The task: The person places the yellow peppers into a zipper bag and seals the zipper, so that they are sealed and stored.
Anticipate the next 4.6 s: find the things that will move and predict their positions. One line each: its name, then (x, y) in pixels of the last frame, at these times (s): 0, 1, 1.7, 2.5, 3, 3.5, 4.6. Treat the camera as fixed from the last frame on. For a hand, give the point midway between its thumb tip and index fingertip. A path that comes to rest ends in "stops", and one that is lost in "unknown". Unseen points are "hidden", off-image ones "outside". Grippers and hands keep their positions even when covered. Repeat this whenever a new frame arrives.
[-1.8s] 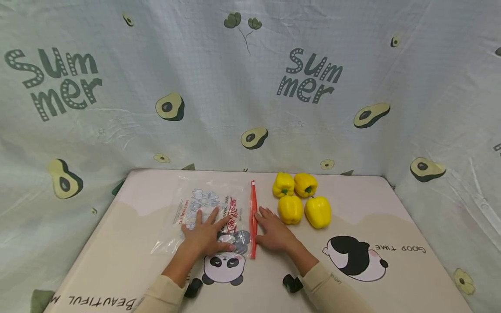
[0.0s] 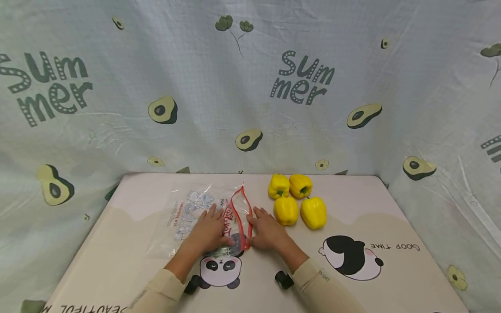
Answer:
left hand: (226, 229) (229, 214) (234, 215) (224, 214) (227, 217) stops

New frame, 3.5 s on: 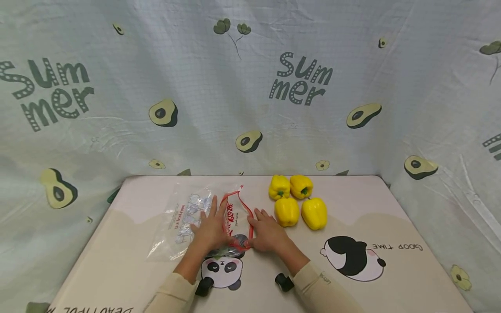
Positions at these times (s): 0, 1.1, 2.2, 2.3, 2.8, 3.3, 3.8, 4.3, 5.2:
yellow bell pepper: (287, 211) (287, 211) (286, 210) (286, 210) (286, 210) (286, 210) (285, 210) (280, 211) (273, 213)

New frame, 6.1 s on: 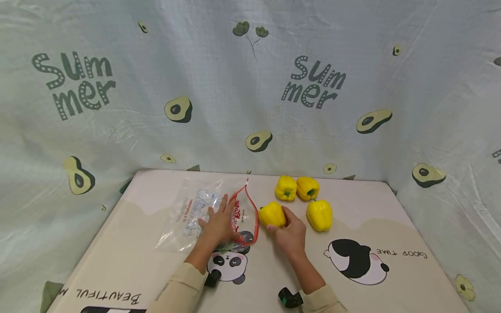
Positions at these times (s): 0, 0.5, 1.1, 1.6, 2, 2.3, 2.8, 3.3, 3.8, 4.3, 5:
yellow bell pepper: (272, 215) (268, 216) (265, 216) (261, 218) (259, 219) (257, 219) (254, 218) (251, 217) (249, 216) (249, 213) (247, 210)
right hand: (273, 215) (269, 216) (265, 216) (262, 218) (259, 218) (257, 218) (254, 218) (251, 217) (249, 215) (248, 213) (246, 211)

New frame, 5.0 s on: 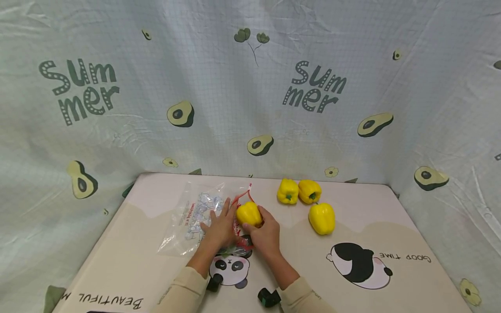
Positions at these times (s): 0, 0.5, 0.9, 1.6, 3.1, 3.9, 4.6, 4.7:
yellow bell pepper: (249, 214) (248, 212) (247, 212) (246, 208) (243, 205) (238, 202) stops
right hand: (248, 214) (246, 212) (247, 214) (246, 212) (245, 208) (244, 204) stops

